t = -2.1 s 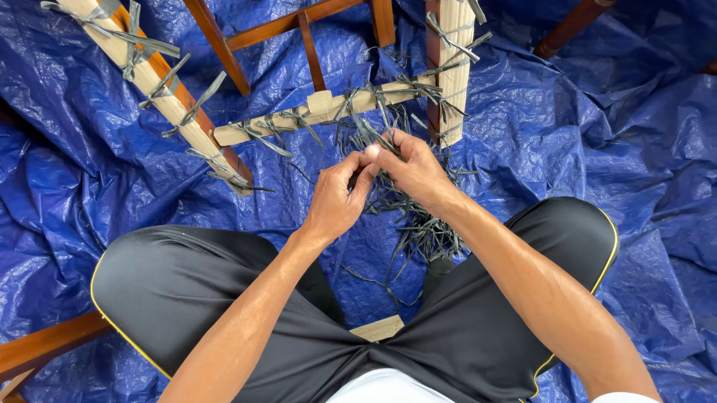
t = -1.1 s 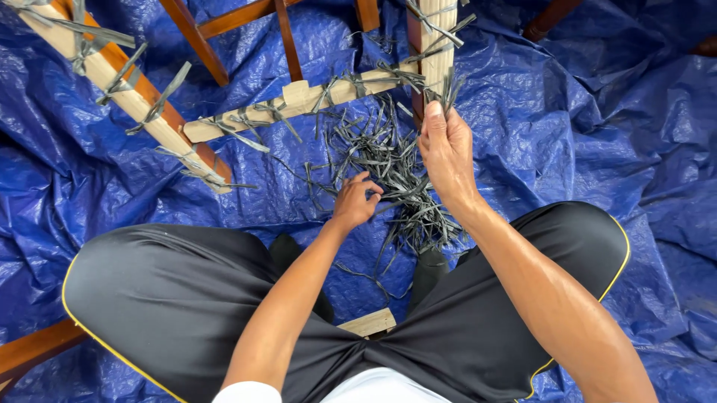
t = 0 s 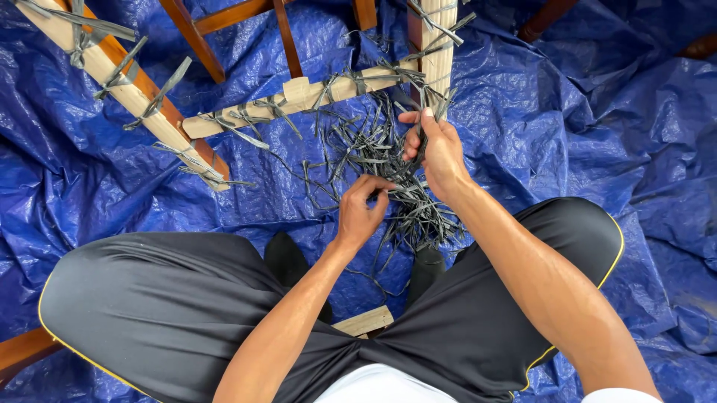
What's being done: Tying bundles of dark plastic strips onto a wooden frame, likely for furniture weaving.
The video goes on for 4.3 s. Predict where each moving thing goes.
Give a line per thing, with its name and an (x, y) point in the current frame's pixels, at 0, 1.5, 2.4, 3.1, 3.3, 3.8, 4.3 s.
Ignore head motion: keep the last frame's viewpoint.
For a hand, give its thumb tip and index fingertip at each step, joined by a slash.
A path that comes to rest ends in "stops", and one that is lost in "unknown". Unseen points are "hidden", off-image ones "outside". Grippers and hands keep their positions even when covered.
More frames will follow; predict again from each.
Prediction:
bundle of dark plastic strips: (429, 129) (486, 121) (451, 125) (440, 117) (440, 117) (444, 114) (399, 137)
left hand: (383, 192)/(390, 184) (373, 195)/(379, 184) (372, 149)/(377, 142) (398, 198)/(410, 194) (394, 201)/(405, 198) (377, 189)/(382, 186) (384, 137)/(383, 105)
right hand: (428, 108)/(402, 121) (464, 114)/(453, 124) (441, 123)/(431, 139) (429, 115)/(410, 131) (428, 114)/(412, 131) (433, 112)/(425, 134) (390, 151)/(388, 155)

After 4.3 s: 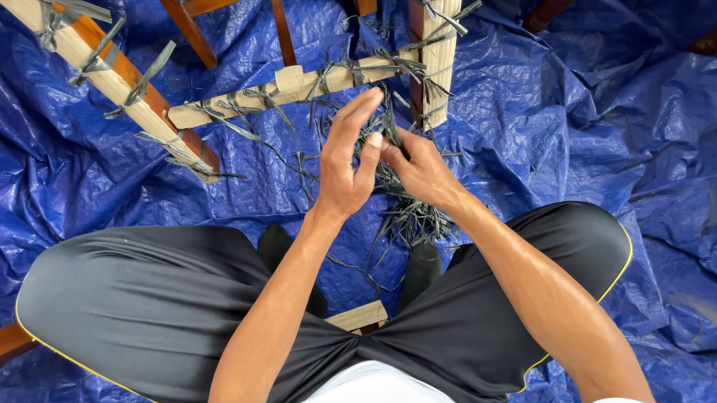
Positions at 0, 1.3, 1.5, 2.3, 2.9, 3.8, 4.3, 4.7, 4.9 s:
bundle of dark plastic strips: (391, 130) (409, 146) (409, 144) (393, 148) (423, 124) (451, 112) (442, 111) (431, 121) (433, 128)
long thin dark plastic strip: (361, 270) (361, 270) (361, 270) (361, 270) (361, 270) (374, 275) (372, 256) (370, 239) (372, 245)
left hand: (374, 130)/(373, 96) (335, 187)/(312, 176) (344, 181)/(332, 173) (371, 169)/(369, 157) (387, 182)/(392, 179) (354, 263)/(354, 256) (360, 233)/(355, 229) (351, 213)/(345, 210) (367, 230)/(360, 222)
right hand: (381, 144)/(379, 148) (392, 150)/(411, 155) (395, 147)/(413, 152) (379, 152)/(384, 153) (411, 122)/(405, 135) (438, 107)/(432, 113) (423, 113)/(425, 101) (410, 126)/(416, 107) (413, 137)/(422, 114)

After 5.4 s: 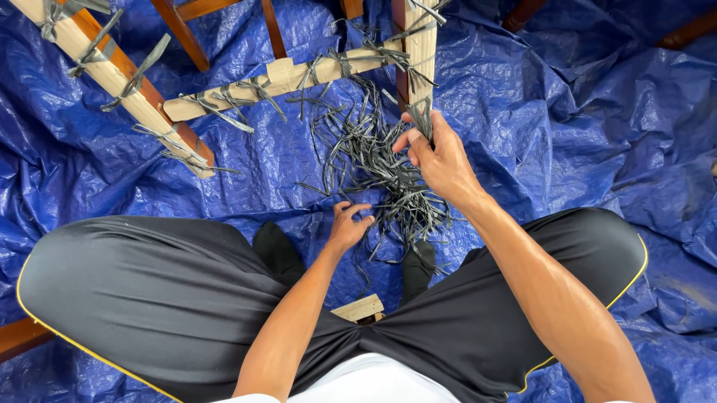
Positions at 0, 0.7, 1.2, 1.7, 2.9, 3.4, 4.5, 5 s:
bundle of dark plastic strips: (421, 123) (419, 123) (409, 124) (409, 126) (404, 128) (420, 125) (467, 162) (444, 164)
long thin dark plastic strip: (364, 238) (376, 215) (364, 220) (365, 222) hidden hidden hidden hidden
left hand: (372, 220)/(368, 207) (377, 169)/(382, 162) (387, 167)/(392, 161) (386, 167)/(392, 159) (343, 152)/(346, 142) (373, 176)/(379, 167) (334, 126)/(296, 116) (359, 113)/(338, 104)
right hand: (410, 131)/(405, 114) (411, 124)/(399, 134) (398, 126)/(381, 135) (399, 124)/(386, 143) (393, 128)/(384, 150) (413, 107)/(389, 111) (445, 152)/(458, 139) (428, 162)/(438, 143)

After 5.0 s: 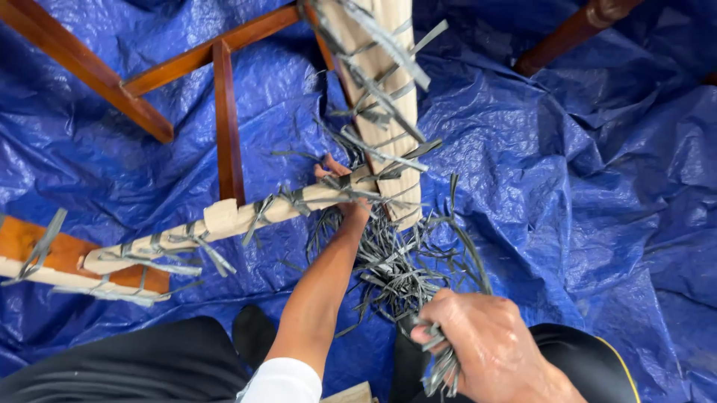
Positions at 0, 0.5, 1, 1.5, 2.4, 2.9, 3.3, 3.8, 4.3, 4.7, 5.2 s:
bundle of dark plastic strips: (441, 353) (462, 344) (497, 351) (462, 341) (553, 340) (660, 378) (520, 336) (453, 346) (474, 335) (473, 329) (478, 314)
small bunch of dark plastic strips: (336, 179) (336, 151) (297, 313) outside (330, 390) (246, 316) (305, 364) (334, 378) (344, 384) (352, 369) (359, 367)
left hand: (350, 163)/(325, 155) (345, 143)/(342, 147) (299, 322)/(311, 337) (312, 392)/outside (328, 393)/(340, 398) (245, 325)/(288, 321) (300, 380)/(345, 375) outside outside/(383, 396) (350, 391)/(392, 379) (365, 393)/(396, 385)
right hand: (421, 336)/(433, 322) (458, 336)/(458, 326) (464, 353)/(458, 346) (437, 332)/(390, 336) (485, 347)/(483, 308) (659, 345)/(586, 330) (499, 324)/(470, 328) (417, 353)/(382, 333) (420, 325)/(417, 334) (430, 322)/(412, 308) (432, 307)/(411, 302)

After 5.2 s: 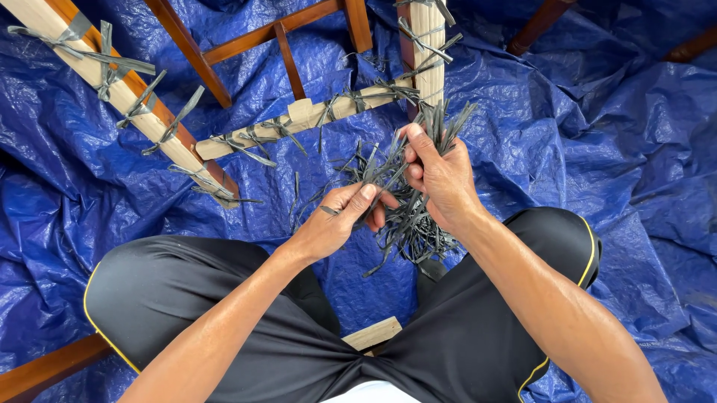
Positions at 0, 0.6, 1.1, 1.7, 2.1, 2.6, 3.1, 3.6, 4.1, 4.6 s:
bundle of dark plastic strips: (440, 134) (458, 132) (463, 127) (414, 147) (439, 139) (405, 151) (415, 144) (421, 145) (387, 172) (374, 177)
small bunch of dark plastic strips: (369, 181) (354, 172) (319, 156) (347, 164) (342, 161) (362, 174) (351, 172) (307, 158) (294, 140) (327, 147)
left hand: (372, 188)/(393, 207) (356, 171)/(370, 194) (321, 154)/(335, 171) (347, 168)/(353, 184) (339, 167)/(350, 182) (359, 182)/(371, 196) (347, 173)/(363, 187) (304, 155)/(324, 164) (298, 139)/(315, 115) (328, 151)/(351, 147)
right hand: (412, 128)/(401, 138) (428, 121)/(418, 129) (446, 116)/(434, 122) (386, 149)/(379, 166) (424, 127)/(408, 140) (377, 150)/(363, 149) (386, 142)/(387, 155) (400, 135)/(393, 150) (367, 168)/(361, 187) (352, 185)/(365, 193)

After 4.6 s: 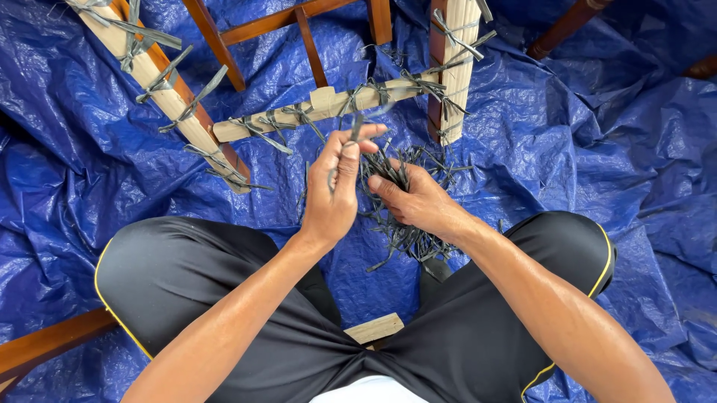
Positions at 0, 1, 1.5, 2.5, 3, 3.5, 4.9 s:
bundle of dark plastic strips: (391, 174) (431, 153) (434, 153) (534, 126) (477, 129) (391, 166) (381, 177)
small bunch of dark plastic strips: (351, 140) (372, 166) (363, 157) (352, 186) (325, 152) (345, 149) (336, 163)
left hand: (352, 143)/(374, 142) (374, 166)/(386, 187) (362, 158)/(377, 172) (346, 194)/(351, 192) (325, 149)/(335, 168) (356, 147)/(362, 142) (362, 156)/(361, 166)
right hand: (369, 180)/(381, 190) (419, 135)/(393, 148) (415, 138)/(402, 167) (514, 107)/(497, 124) (456, 113)/(441, 129) (377, 163)/(372, 179) (357, 194)/(371, 187)

